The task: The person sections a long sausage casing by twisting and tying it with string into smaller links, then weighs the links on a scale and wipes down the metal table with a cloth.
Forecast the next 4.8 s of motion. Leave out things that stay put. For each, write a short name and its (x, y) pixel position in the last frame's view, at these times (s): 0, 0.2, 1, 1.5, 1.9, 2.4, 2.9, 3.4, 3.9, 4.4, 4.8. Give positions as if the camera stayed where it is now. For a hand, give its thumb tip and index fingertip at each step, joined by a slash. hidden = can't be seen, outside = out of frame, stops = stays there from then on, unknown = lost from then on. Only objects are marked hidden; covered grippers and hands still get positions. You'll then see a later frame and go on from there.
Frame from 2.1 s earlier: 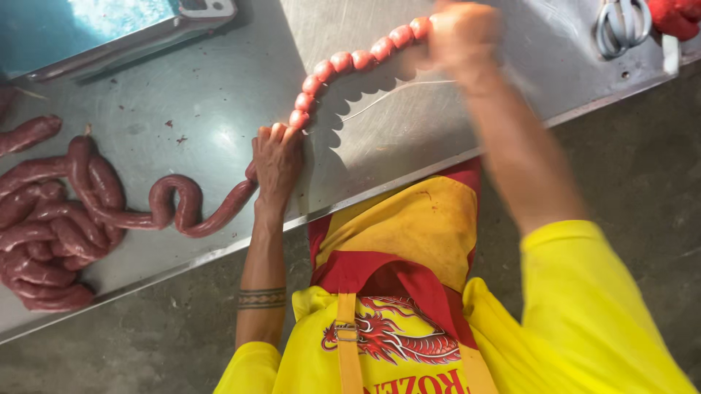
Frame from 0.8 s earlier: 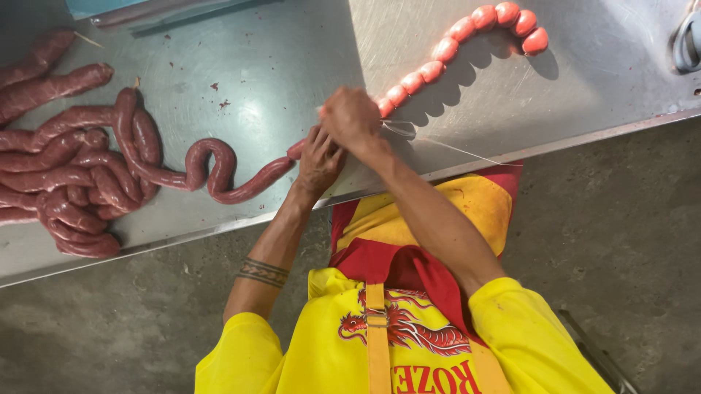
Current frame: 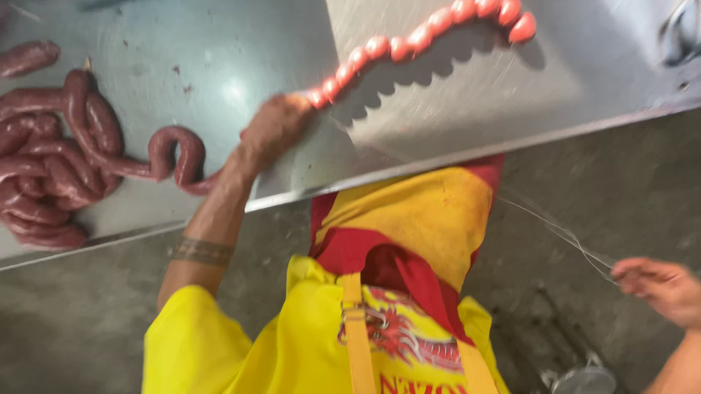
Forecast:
chain of tied sausage links: (399, 48) (387, 56) (377, 45) (373, 44) (379, 48) (375, 41) (389, 43) (375, 42) (353, 64) (410, 51) (394, 33)
long untied sausage: (186, 142) (176, 154) (175, 149) (179, 149) (192, 159) (186, 150) (188, 141) (192, 148) (157, 169) (192, 153) (187, 146)
white string: (542, 219) (438, 158) (518, 180) (502, 120) (420, 91) (386, 156) (446, 198) (514, 245) (471, 132) stops
gray-handled scissors: (680, 33) (680, 33) (680, 33) (680, 33) (680, 33) (680, 33) (680, 33) (680, 33) (604, 86) (515, 149) (319, 169)
left hand: (302, 123)/(306, 118) (290, 118)/(295, 115) (269, 83)/(268, 85) (281, 88)/(281, 89) (300, 119)/(303, 109) (283, 94)/(282, 95) (265, 86)/(265, 71) (278, 78)/(274, 61) (274, 125)/(255, 119) (281, 128)/(279, 125) (275, 125)/(270, 123)
right hand: (616, 261)/(615, 255) (585, 169)/(597, 157) (643, 244)/(645, 233) (667, 184)/outside (339, 112)/(315, 62) (584, 283)/(584, 260) unknown

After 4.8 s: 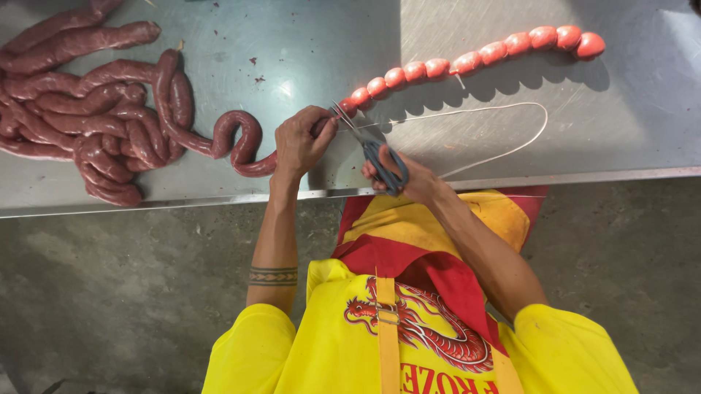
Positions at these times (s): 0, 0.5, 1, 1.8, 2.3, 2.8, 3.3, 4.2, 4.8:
chain of tied sausage links: (462, 63) (478, 73) (363, 20) hidden hidden hidden hidden hidden hidden
long untied sausage: (248, 125) (238, 143) (238, 143) (244, 151) (387, 63) (399, 57) (396, 108) (368, 101) (380, 99)
white string: (526, 104) (526, 104) (526, 104) (526, 104) (464, 150) (588, 259) (521, 180) (487, 184) (473, 187)
gray-handled scissors: (378, 159) (645, 167) (653, 177) outside outside stops
left hand: (334, 122)/(329, 120) (376, 112)/(363, 74) outside (315, 198)/(301, 193) (536, 20)/(493, 30) (367, 103)/(355, 79) (431, 128)/(450, 105) (459, 159)/(457, 164) (454, 192)/(466, 178)
right hand: (387, 150)/(373, 174) (620, 177)/(635, 178) (631, 186)/(643, 189) (342, 165)/(330, 140) (506, 153)/(501, 125) (648, 287)/(656, 281) (531, 200)/(526, 193) (520, 233)/(522, 210) (495, 208)/(488, 199)

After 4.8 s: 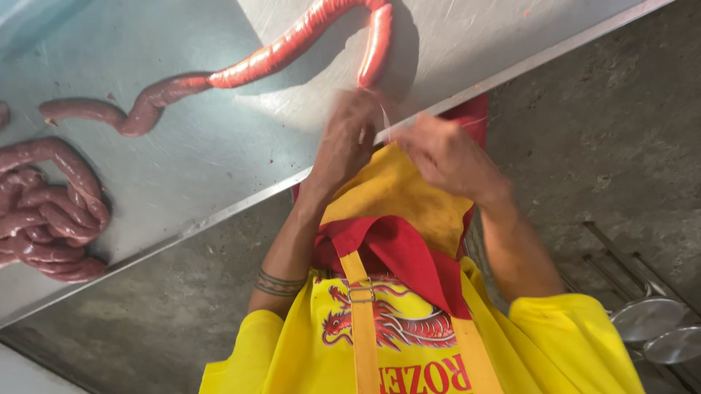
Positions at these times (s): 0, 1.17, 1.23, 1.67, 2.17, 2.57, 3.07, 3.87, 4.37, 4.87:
long untied sausage: (246, 72) (240, 72) (240, 71) (237, 56) (255, 95) (221, 104) (240, 87) (239, 81) stops
white string: (386, 118) (439, 84) (470, 63) (494, 71) (493, 64) (491, 57) (438, 64) (402, 119) (400, 126) (395, 112)
left hand: (375, 130)/(377, 111) (370, 79)/(371, 81) (369, 70)/(369, 74) (313, 71)/(289, 24) (194, 157)/(177, 152) (135, 191)/(121, 189) (265, 101)/(239, 73) (371, 102)/(370, 100) (358, 127)/(350, 105) (372, 105)/(367, 99)
right hand: (413, 134)/(400, 128) (475, 103)/(455, 96) (509, 75)/(492, 79) (560, 102)/(551, 94) (402, 65)/(427, 27) (397, 18)/(389, 4) (444, 93)/(427, 92) (443, 135)/(431, 133) (434, 159)/(424, 158) (411, 127)/(402, 115)

